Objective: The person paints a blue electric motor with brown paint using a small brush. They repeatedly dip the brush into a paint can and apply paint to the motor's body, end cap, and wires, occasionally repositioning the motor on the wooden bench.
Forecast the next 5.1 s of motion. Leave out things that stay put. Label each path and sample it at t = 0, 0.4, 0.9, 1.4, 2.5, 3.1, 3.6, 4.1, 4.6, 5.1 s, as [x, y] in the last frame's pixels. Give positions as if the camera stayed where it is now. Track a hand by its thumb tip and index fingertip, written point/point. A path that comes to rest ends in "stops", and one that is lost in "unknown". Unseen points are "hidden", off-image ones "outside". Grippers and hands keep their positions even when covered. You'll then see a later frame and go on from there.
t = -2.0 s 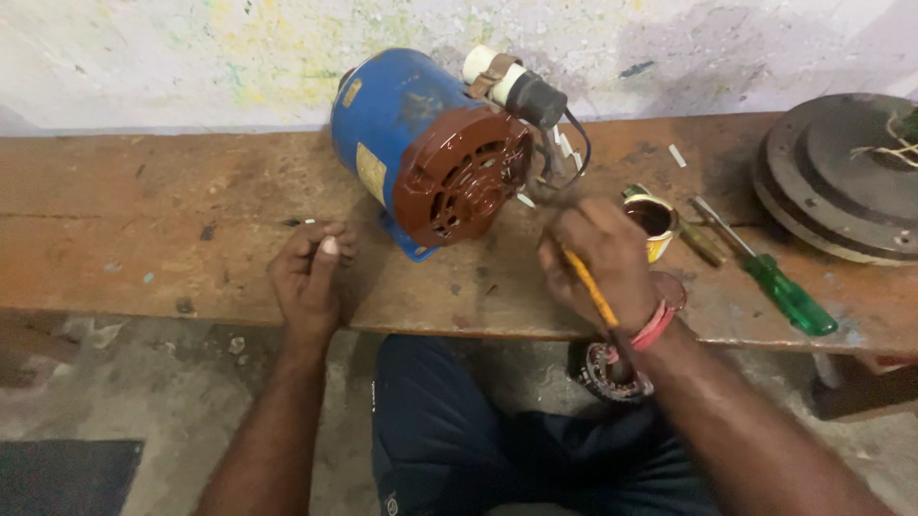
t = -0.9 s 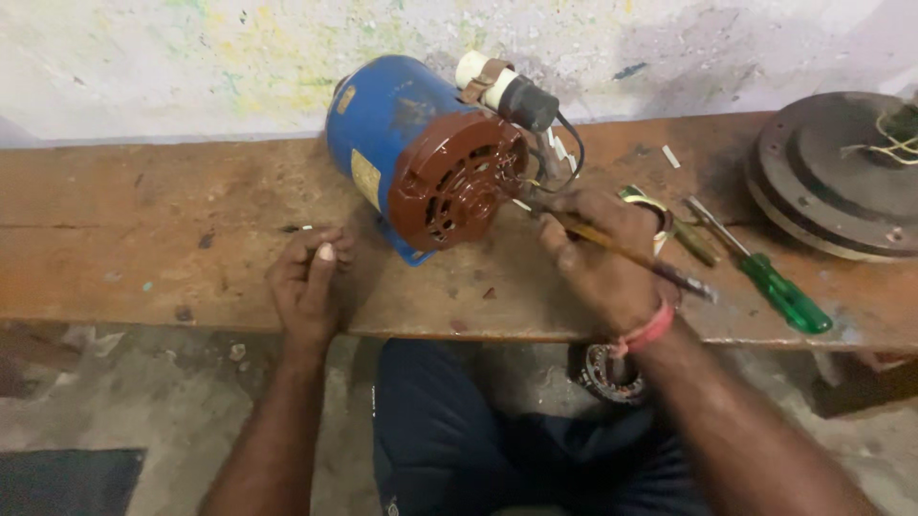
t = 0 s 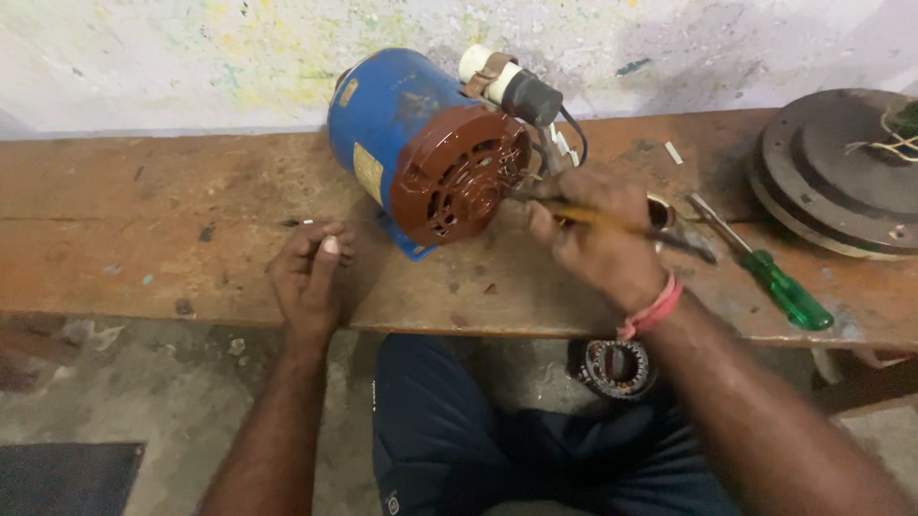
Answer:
paintbrush with orange handle: [605, 221] [599, 264] [623, 264] [602, 251] [621, 244] [623, 234] [631, 318] [625, 336] [613, 356] [629, 360]
blue and brown electric motor: [425, 146] [425, 146] [425, 146] [425, 146] [425, 146] [425, 146] [425, 146] [427, 142] [422, 124] [406, 107]
left hand: [331, 244]/[337, 229] [335, 244]/[340, 230] [334, 246]/[340, 231] [337, 245]/[342, 231] [342, 245]/[345, 230] [343, 248]/[344, 232] [337, 208]/[328, 201] [362, 189]/[389, 179] [326, 98]/[391, 126] [560, 168]/[547, 103]
right hand: [535, 201]/[546, 189] [551, 225]/[557, 214] [556, 233]/[561, 218] [549, 220]/[563, 214] [570, 211]/[571, 194] [562, 205]/[566, 198] [593, 283]/[593, 265] [587, 300]/[586, 274] [577, 322]/[575, 290] [601, 330]/[605, 289]

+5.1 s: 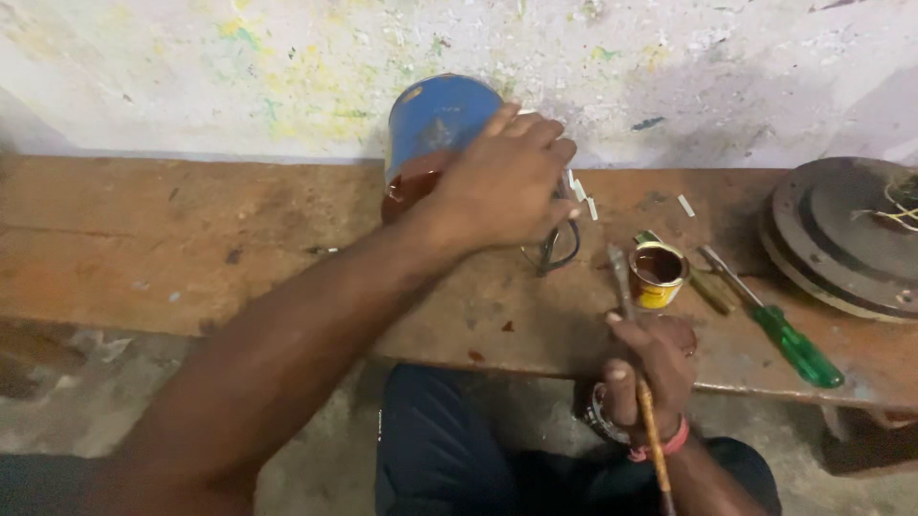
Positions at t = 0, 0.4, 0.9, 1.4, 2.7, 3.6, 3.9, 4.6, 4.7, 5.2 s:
paintbrush with orange handle: [643, 390] [650, 382] [647, 386] [648, 394] [772, 244] [805, 278] [822, 275] [793, 340] [747, 371] [607, 318]
blue and brown electric motor: [443, 152] [448, 162] [438, 167] [433, 176] stops
left hand: [577, 208]/[566, 150] [561, 216]/[547, 182] [492, 227]/[490, 226] [510, 278]/[526, 212] [437, 314]/[433, 296] stops
right hand: [616, 360]/[619, 322] [625, 346]/[625, 311] [620, 345]/[624, 313] [616, 350]/[613, 317] [680, 264]/[683, 257] [726, 273]/[728, 262] [753, 272]/[758, 258] [761, 304]/[735, 296] [709, 319]/[675, 294] [571, 286]/[549, 265]

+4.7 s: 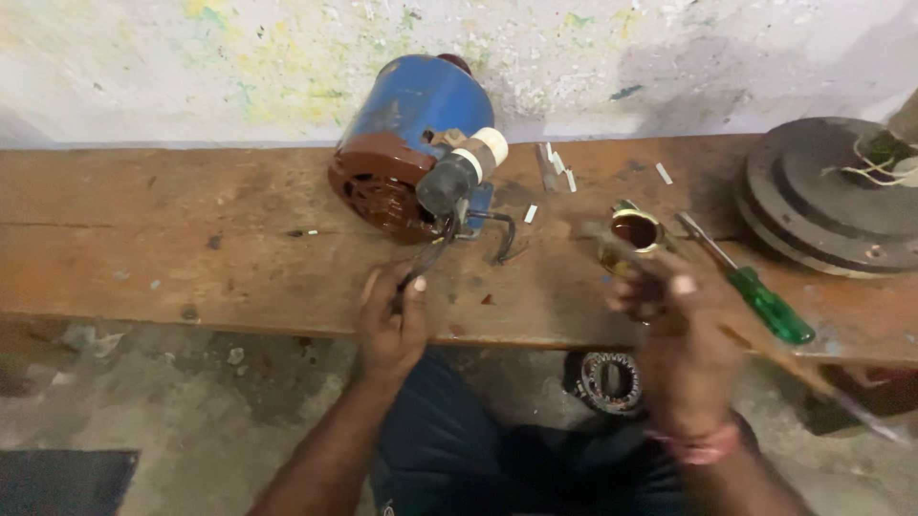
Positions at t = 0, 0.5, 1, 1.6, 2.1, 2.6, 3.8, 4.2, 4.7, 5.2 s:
paintbrush with orange handle: [724, 330] [589, 285] [601, 276] [585, 277] [605, 275] [566, 329] [585, 302] [577, 296] [566, 289] [528, 339]
right hand: [687, 280]/[655, 258] [553, 254]/[531, 235] [565, 248]/[544, 226] [543, 245]/[533, 234] [550, 239]/[538, 228] [521, 287]/[517, 266] [552, 264]/[533, 271] [527, 264]/[511, 263] [523, 265]/[507, 259] [494, 307]/[488, 279]

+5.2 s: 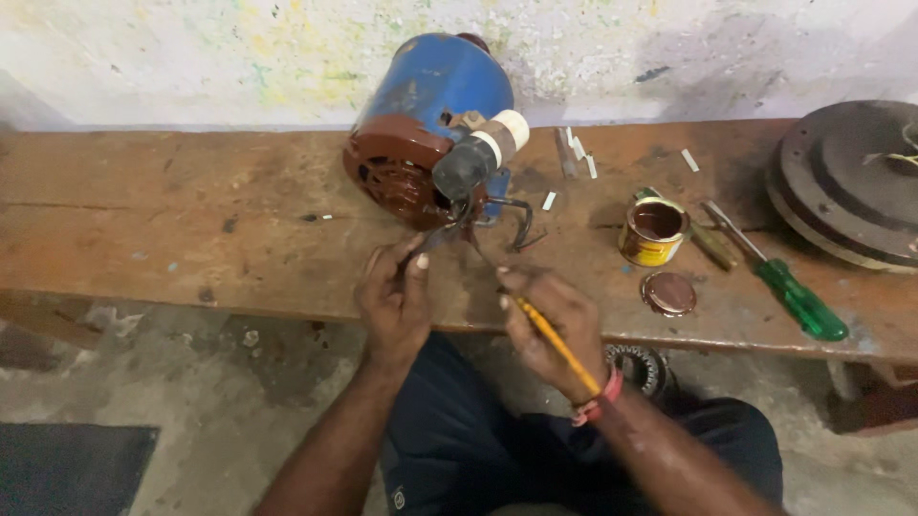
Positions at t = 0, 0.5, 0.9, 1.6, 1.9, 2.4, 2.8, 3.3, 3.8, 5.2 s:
paintbrush with orange handle: [545, 328] [535, 327] [567, 322] [599, 279] [611, 250] [697, 149] outside outside outside outside
left hand: [418, 256]/[416, 237] [422, 260]/[419, 241] [422, 260]/[420, 241] [426, 261]/[424, 243] [431, 262]/[427, 246] [446, 281]/[438, 256] [439, 275]/[432, 251] [437, 279]/[429, 250] [439, 284]/[430, 254] [440, 286]/[432, 260]
right hand: [510, 295]/[504, 266] [509, 307]/[498, 268] [527, 281]/[530, 260] [552, 249]/[553, 228] [567, 221]/[549, 209] [621, 120]/[613, 144] [514, 37]/[523, 37] [447, 39]/[483, 30] [450, 74]/[466, 57] [493, 47]/[517, 49]

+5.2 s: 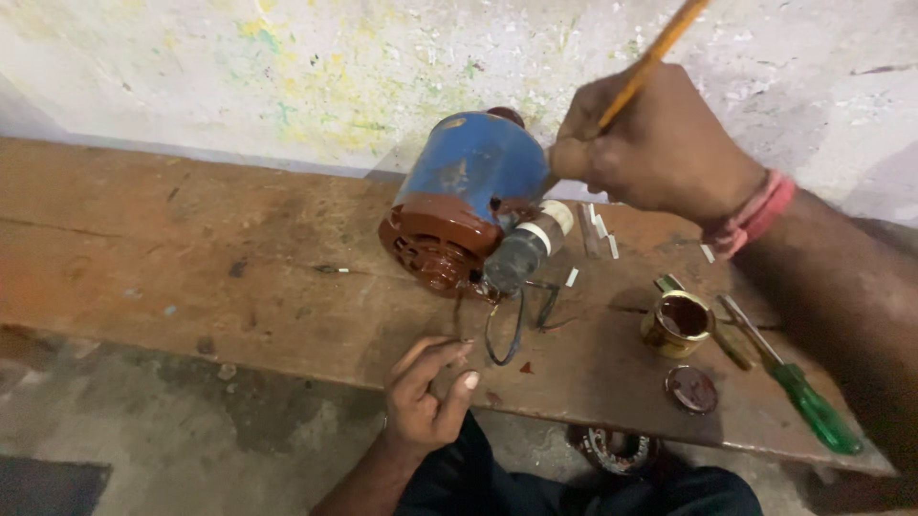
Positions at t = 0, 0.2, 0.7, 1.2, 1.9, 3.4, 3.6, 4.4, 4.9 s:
paintbrush with orange handle: [628, 93] [615, 95] [664, 131] [677, 131] [665, 129] [692, 129] [719, 159] [736, 154] [741, 292]
right hand: [559, 158]/[580, 160] [548, 128]/[563, 145] [575, 167]/[588, 170] [572, 159]/[590, 166] [542, 177]/[558, 176] [577, 176]/[575, 183] [621, 203]/[620, 192] [633, 176]/[638, 183] [628, 266]/[634, 267]

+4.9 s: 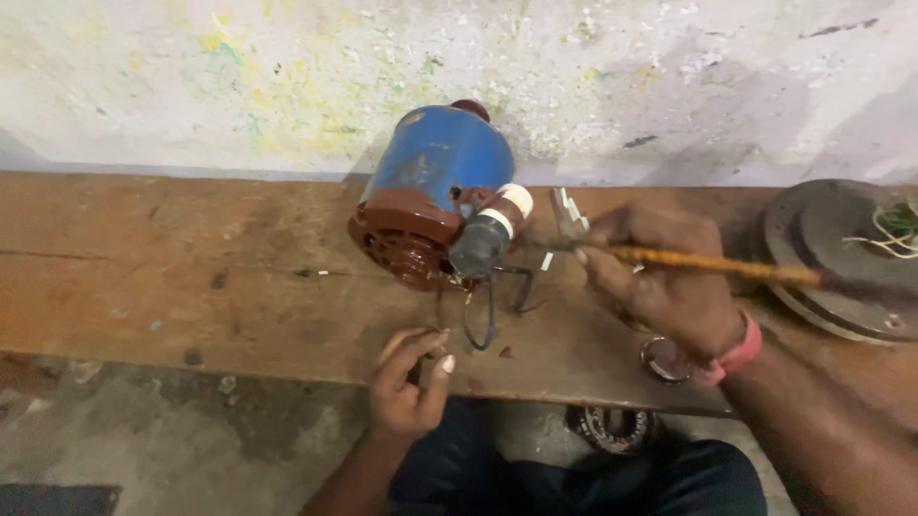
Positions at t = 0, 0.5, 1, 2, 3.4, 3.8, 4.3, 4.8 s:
paintbrush with orange handle: [688, 261] [676, 310] [673, 281] [791, 281] [818, 301] [678, 229] [695, 224] [699, 286]
right hand: [582, 245]/[589, 246] [581, 281]/[588, 272] [585, 246]/[589, 244] [684, 300]/[701, 289] [792, 272]/[763, 285] [584, 218]/[589, 203] [579, 216]/[583, 210] [591, 251]/[602, 242]

